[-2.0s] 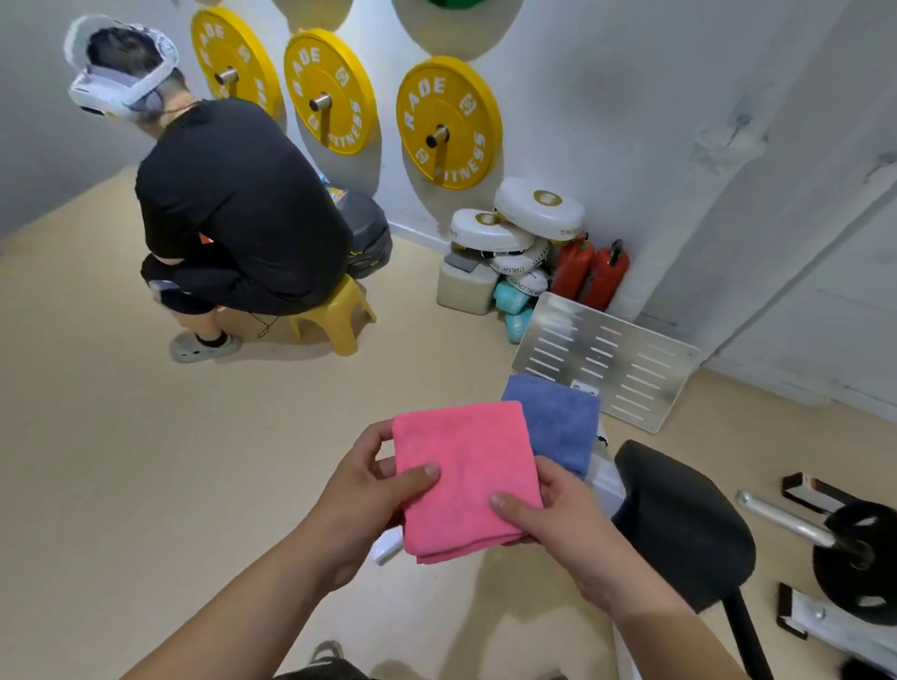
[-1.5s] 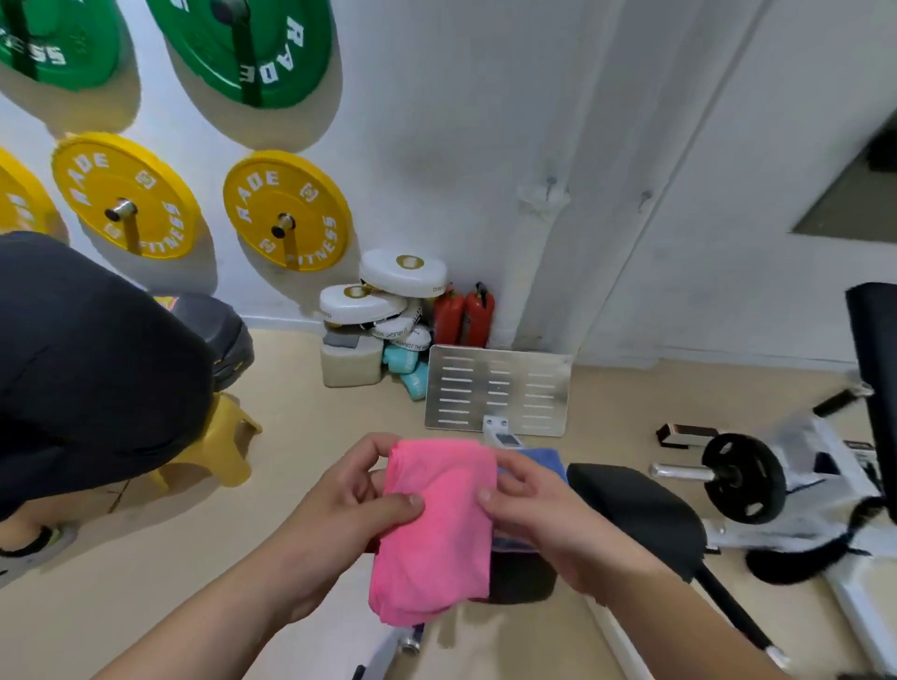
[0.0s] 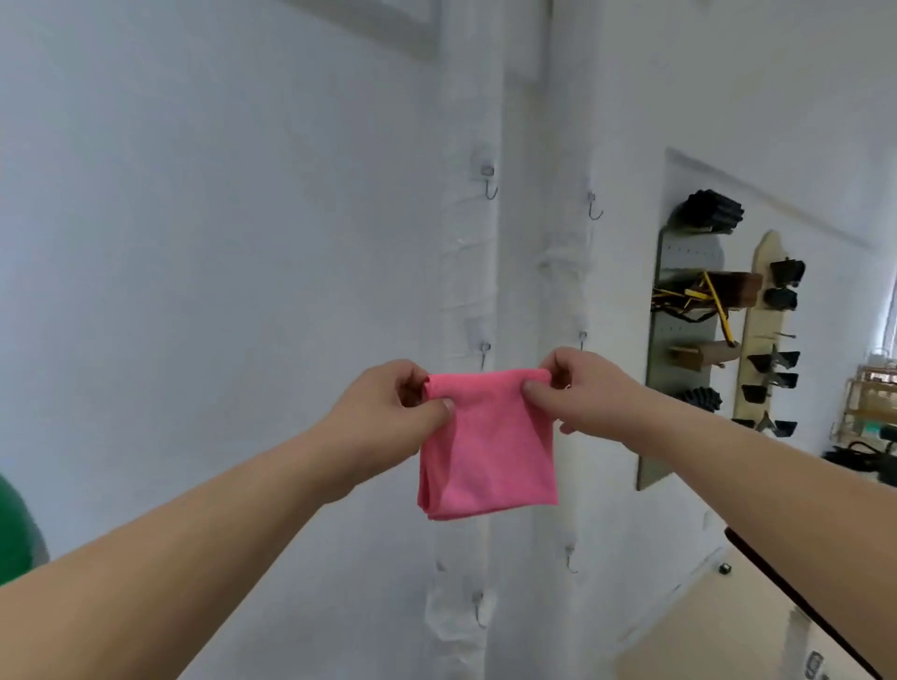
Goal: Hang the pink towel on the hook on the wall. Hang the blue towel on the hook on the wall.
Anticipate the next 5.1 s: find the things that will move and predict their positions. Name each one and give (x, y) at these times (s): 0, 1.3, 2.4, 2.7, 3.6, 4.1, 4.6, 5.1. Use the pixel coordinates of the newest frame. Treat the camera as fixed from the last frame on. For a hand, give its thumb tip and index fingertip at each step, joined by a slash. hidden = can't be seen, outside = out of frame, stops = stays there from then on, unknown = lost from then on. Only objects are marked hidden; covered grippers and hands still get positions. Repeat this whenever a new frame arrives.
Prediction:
pink towel: (489, 443) (496, 220) (493, 224) (494, 222) (498, 215) hidden hidden hidden
left hand: (444, 405)/(440, 405) (476, 205)/(480, 189) (491, 207)/(496, 191) (498, 212)/(498, 190) (497, 260)/(499, 252) (516, 463)/(522, 455) outside outside
right hand: (526, 384)/(538, 389) (509, 204)/(512, 193) (499, 213)/(495, 201) (509, 207)/(510, 198) (518, 238)/(521, 243) (529, 458)/(535, 470) outside outside

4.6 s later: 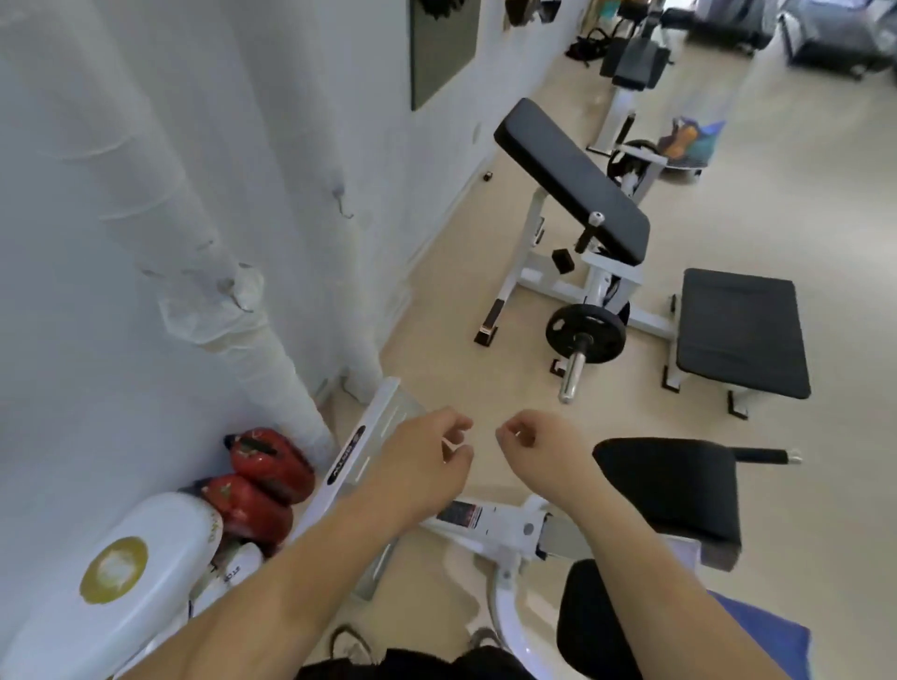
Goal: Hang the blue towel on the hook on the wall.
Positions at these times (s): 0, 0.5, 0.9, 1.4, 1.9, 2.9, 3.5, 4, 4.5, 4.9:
blue towel: (768, 639) (768, 639) (792, 677) outside (609, 536) (133, 116) outside outside outside outside
left hand: (470, 446)/(474, 425) (672, 628)/(672, 611) (728, 651)/(709, 625) (863, 666)/(854, 638) (571, 482)/(583, 461) (17, 98)/outside outside outside outside outside
right hand: (499, 426)/(500, 437) (731, 609)/(719, 604) (804, 679)/(808, 661) outside/(887, 614) (586, 458)/(582, 459) (153, 44)/(167, 33) outside outside outside outside

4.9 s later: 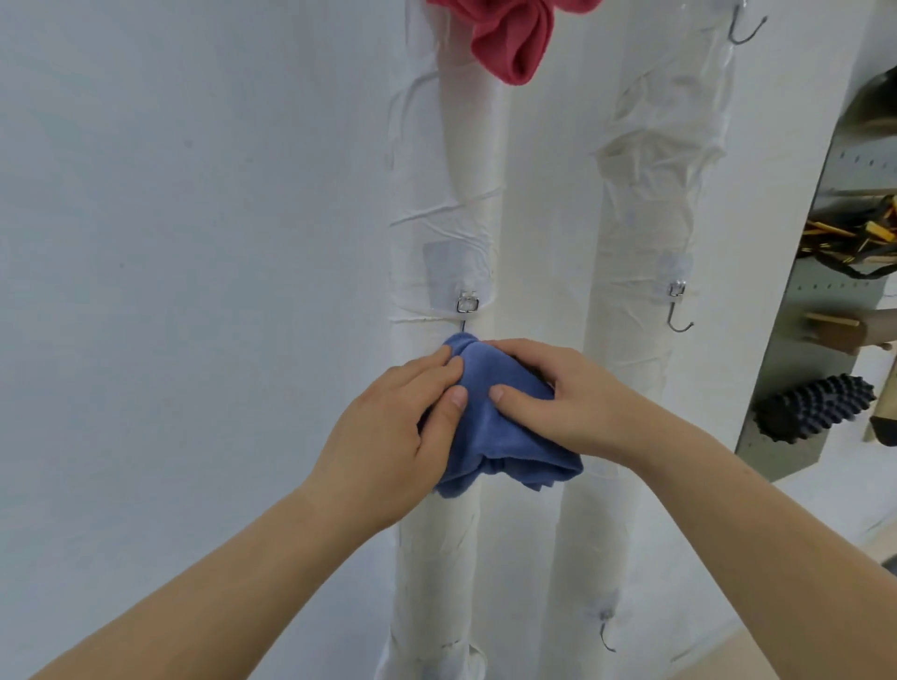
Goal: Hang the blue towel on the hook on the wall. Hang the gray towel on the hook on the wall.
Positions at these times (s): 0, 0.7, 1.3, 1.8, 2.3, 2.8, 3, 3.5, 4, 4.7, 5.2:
blue towel: (493, 418) (488, 409) (482, 401) (455, 375) stops
gray towel: hidden hidden hidden hidden hidden hidden hidden hidden hidden (842, 592) (740, 337)
left hand: (457, 394)/(464, 360) (457, 384)/(471, 349) (418, 438)/(435, 411) outside unknown
right hand: (497, 391)/(472, 356) (489, 387)/(472, 337) (502, 374)/(496, 358) outside unknown

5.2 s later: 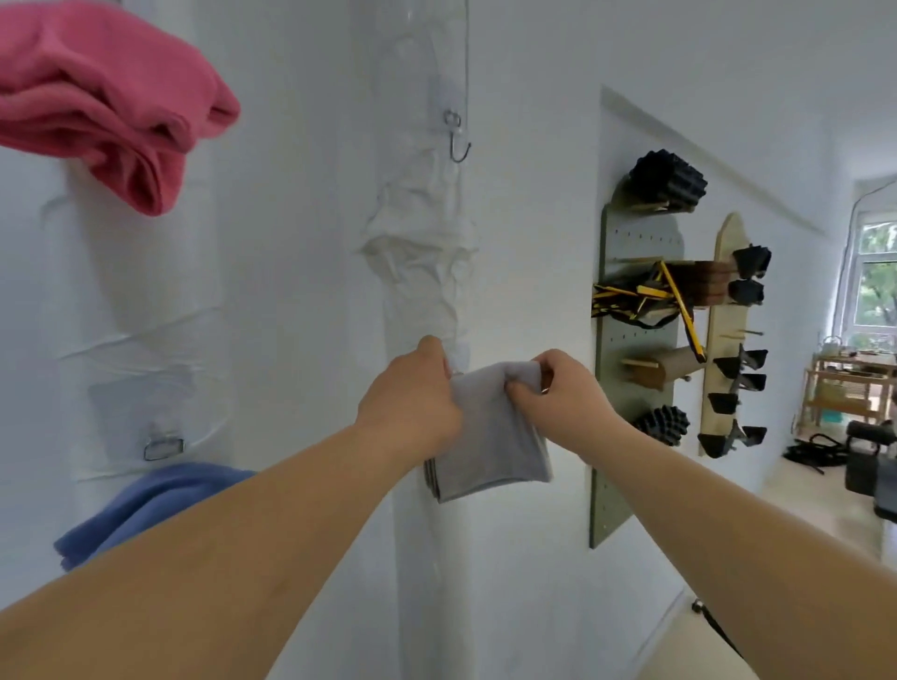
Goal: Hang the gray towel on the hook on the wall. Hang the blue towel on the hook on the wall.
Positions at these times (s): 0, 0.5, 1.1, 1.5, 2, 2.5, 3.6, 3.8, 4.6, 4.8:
gray towel: (491, 432) (481, 461) (494, 468) (485, 468) (482, 467) (480, 466) (479, 453) stops
left hand: (436, 404)/(443, 380) (433, 418)/(449, 416) (467, 423)/(455, 419) (459, 426)/(460, 420) (438, 449)/(453, 435) (422, 476)/(430, 441) outside outside unknown
right hand: (513, 377)/(523, 377) (487, 401)/(474, 401) (472, 425)/(461, 404) (471, 427)/(465, 414) (474, 417)/(451, 403) (476, 421)/(447, 406) outside/(533, 678) outside unknown

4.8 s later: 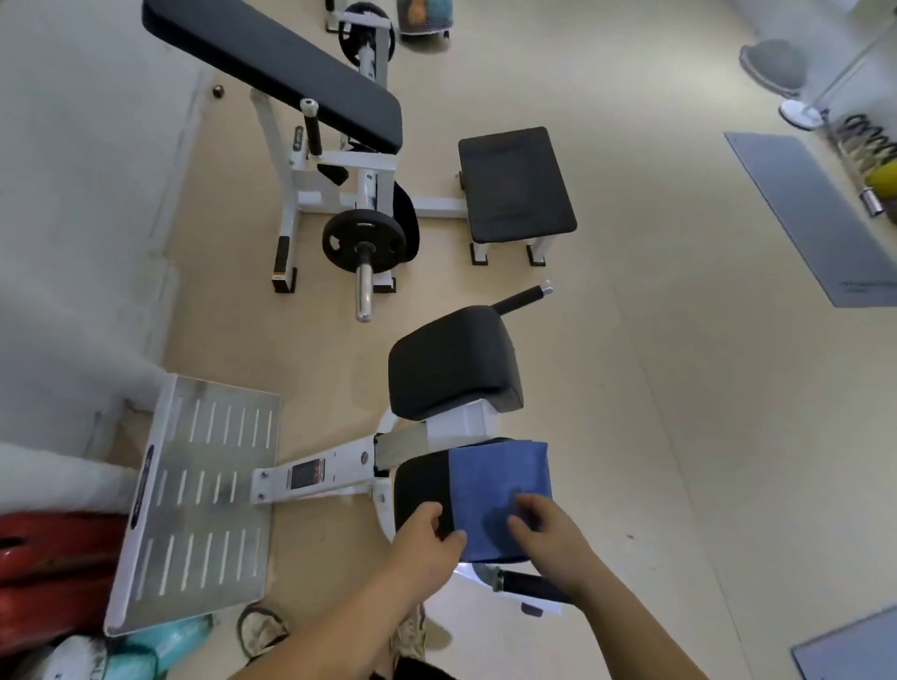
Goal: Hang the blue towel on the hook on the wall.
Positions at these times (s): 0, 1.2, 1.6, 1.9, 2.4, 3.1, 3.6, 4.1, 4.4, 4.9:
blue towel: (498, 495) (505, 526) (135, 574) outside outside outside outside outside outside outside
left hand: (463, 533)/(452, 519) (483, 542)/(494, 530) (28, 582)/(0, 546) outside outside outside outside outside outside outside
right hand: (512, 519)/(510, 505) (526, 511)/(524, 433) (118, 529)/(142, 511) outside outside outside outside outside outside outside

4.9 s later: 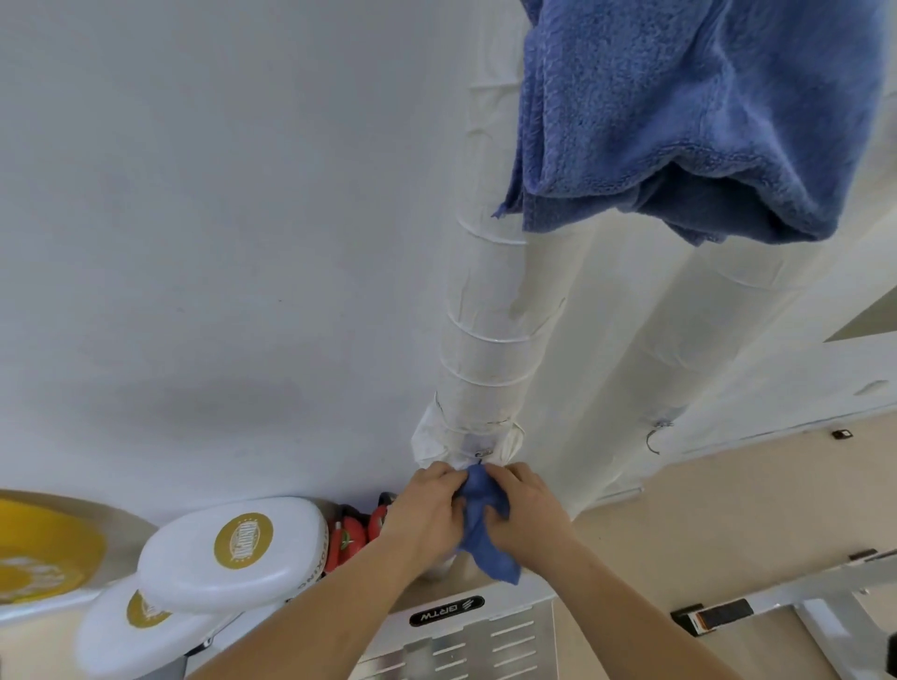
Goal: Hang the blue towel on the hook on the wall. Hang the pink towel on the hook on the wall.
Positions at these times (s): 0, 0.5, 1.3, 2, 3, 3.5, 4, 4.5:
blue towel: (485, 519) (485, 513) (482, 496) stops
pink towel: hidden hidden hidden hidden hidden outside outside (717, 480)
left hand: (463, 499)/(466, 497) (456, 499)/(462, 487) outside outside unknown
right hand: (490, 508)/(485, 467) (499, 490)/(490, 472) outside unknown

